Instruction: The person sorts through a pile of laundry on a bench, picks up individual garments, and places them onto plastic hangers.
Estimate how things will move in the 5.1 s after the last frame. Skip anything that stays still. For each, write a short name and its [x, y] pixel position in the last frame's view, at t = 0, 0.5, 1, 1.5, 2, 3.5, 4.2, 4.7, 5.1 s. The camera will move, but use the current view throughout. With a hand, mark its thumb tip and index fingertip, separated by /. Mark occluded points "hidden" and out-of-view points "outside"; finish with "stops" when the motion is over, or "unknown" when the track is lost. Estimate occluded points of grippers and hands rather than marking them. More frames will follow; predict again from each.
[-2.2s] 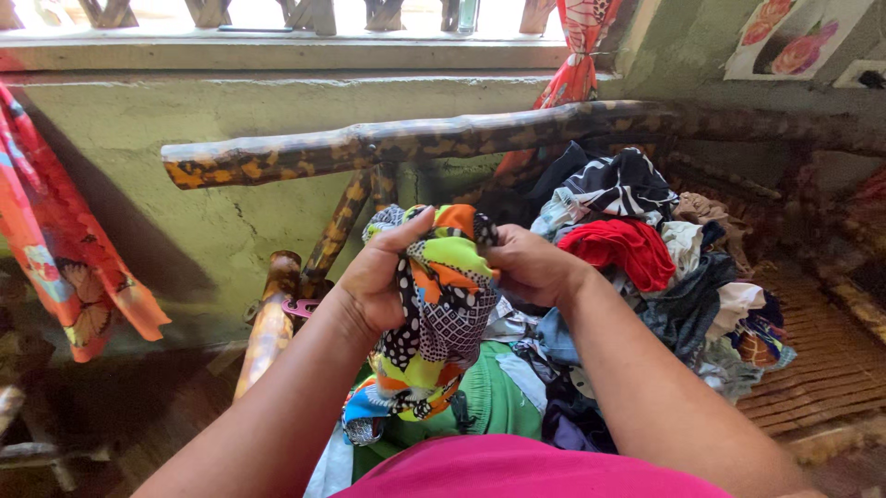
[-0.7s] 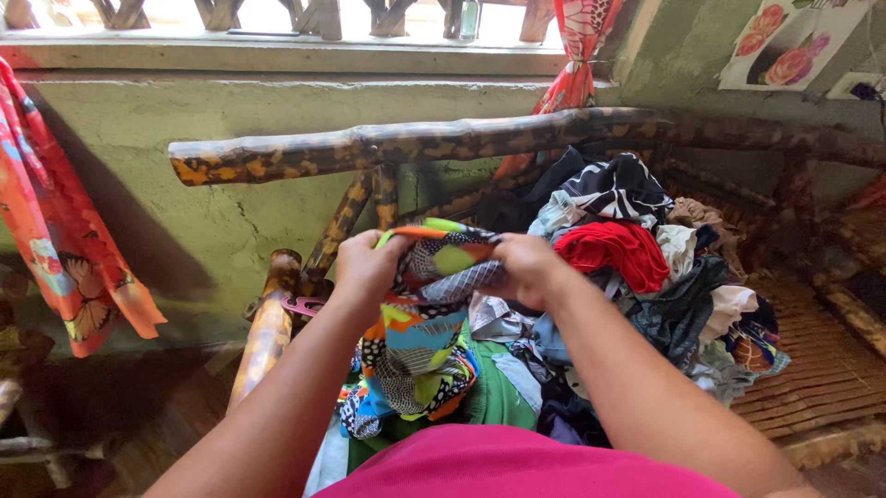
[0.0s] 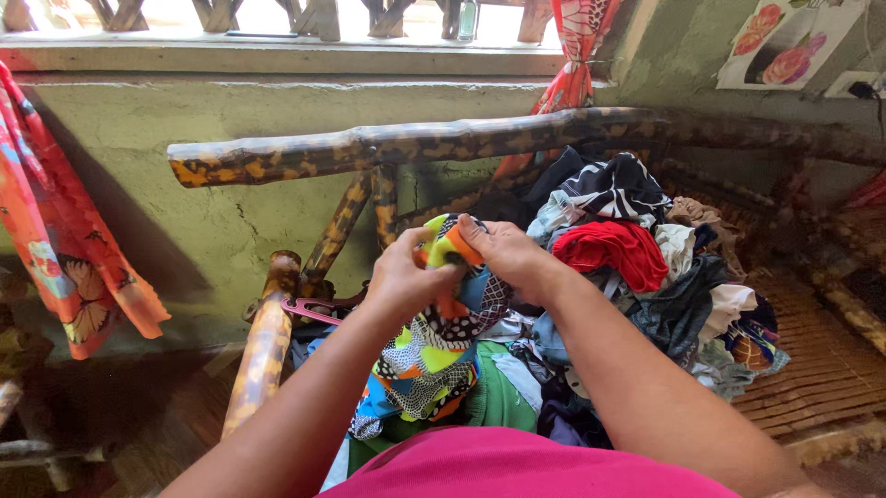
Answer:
multicolored patterned garment: [429, 336] [430, 327] [430, 341] [426, 343] [427, 341] [424, 355] [430, 344] stops
left hand: [458, 272]/[429, 235] [416, 254]/[424, 256] [460, 258]/[431, 242] [422, 263]/[429, 273] [439, 296]/[419, 282] [436, 291]/[429, 277] [437, 271]/[449, 255] [455, 261]/[443, 258] [449, 257]/[429, 265]
right hand: [461, 216]/[446, 243] [472, 248]/[474, 263] [476, 272]/[464, 241] [448, 291]/[444, 279] [472, 250]/[444, 254] [448, 305]/[444, 274] [453, 266]/[449, 273] [475, 223]/[452, 239] [455, 230]/[441, 250]

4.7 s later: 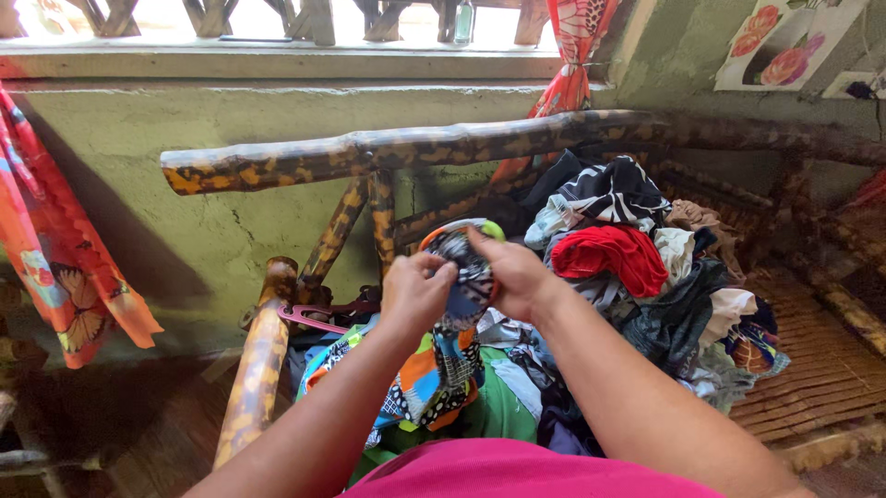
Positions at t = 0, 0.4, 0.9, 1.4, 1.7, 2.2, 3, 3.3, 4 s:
multicolored patterned garment: [435, 346] [431, 350] [436, 342] [439, 360] stops
left hand: [453, 266]/[440, 263] [446, 263]/[426, 270] [414, 227]/[416, 237] [457, 234]/[447, 246] [456, 241]/[448, 250] [477, 279]/[471, 256] [478, 244]/[452, 238] [474, 252]/[462, 247] [463, 253]/[465, 246]
right hand: [472, 229]/[449, 244] [452, 236]/[438, 255] [502, 253]/[493, 269] [471, 245]/[456, 232] [454, 275]/[440, 252] [472, 234]/[469, 234] [470, 241]/[469, 246] [471, 251]/[467, 249] [473, 242]/[469, 251]

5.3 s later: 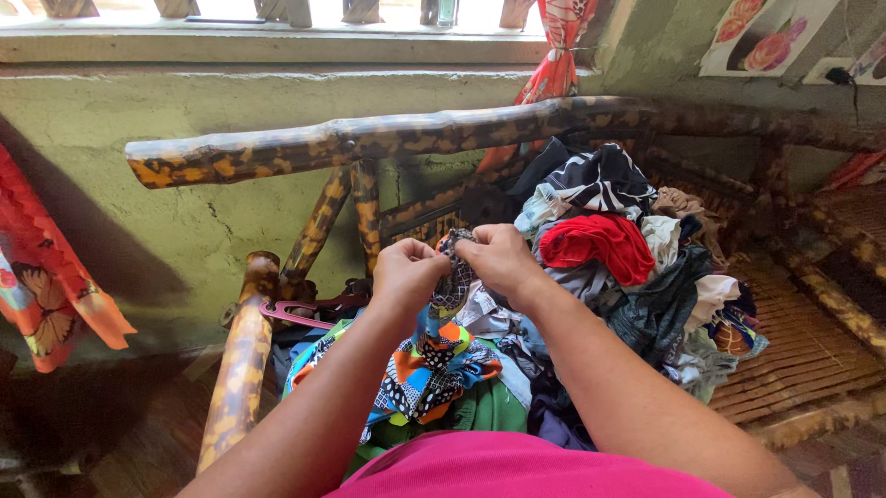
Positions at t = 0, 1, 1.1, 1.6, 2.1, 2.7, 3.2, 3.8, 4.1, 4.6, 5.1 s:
multicolored patterned garment: [429, 354] [427, 356] [426, 356] [425, 357] [433, 326] [418, 323] [422, 264] [430, 260] [455, 206] [466, 219] [494, 239]
left hand: [446, 265]/[437, 264] [423, 269]/[423, 261] [420, 271]/[422, 264] [442, 264]/[437, 226] [450, 179]/[462, 176] [431, 253]/[390, 214] [425, 131]/[448, 142] [393, 263]/[417, 281] [453, 352]/[416, 320] [370, 138]/[423, 137] [509, 128]/[539, 141]
right hand: [457, 246]/[463, 261] [472, 252]/[473, 243] [475, 248]/[477, 240] [461, 245]/[462, 238] [442, 296]/[427, 247] [464, 220]/[445, 199] [423, 281]/[427, 240] [498, 181]/[458, 191] [529, 115]/[486, 119] [575, 195]/[563, 192] [479, 316]/[475, 293]

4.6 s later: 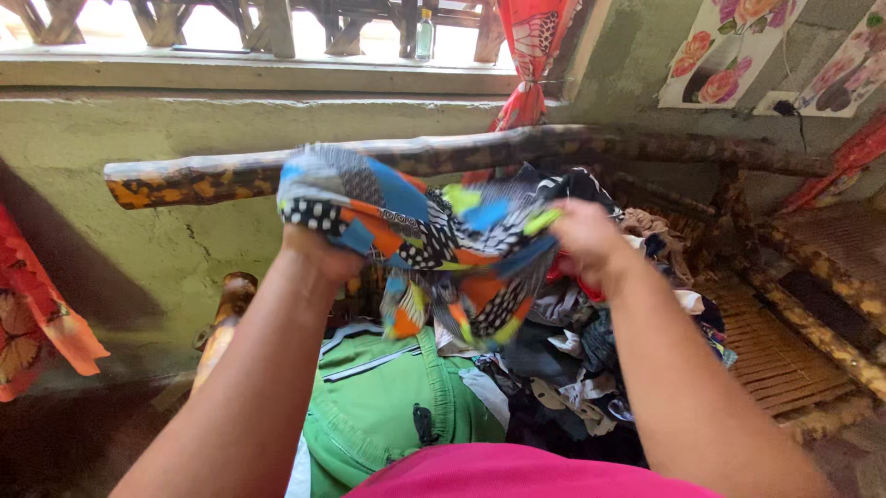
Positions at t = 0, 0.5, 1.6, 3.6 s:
multicolored patterned garment: [429, 238] [455, 257] [450, 242] hidden
left hand: [335, 162]/[386, 161] [466, 153]/[493, 165] [381, 233]/[418, 224] [563, 191]/[574, 199]
right hand: [532, 215]/[523, 212] [442, 331]/[440, 309] [514, 208]/[494, 203] unknown

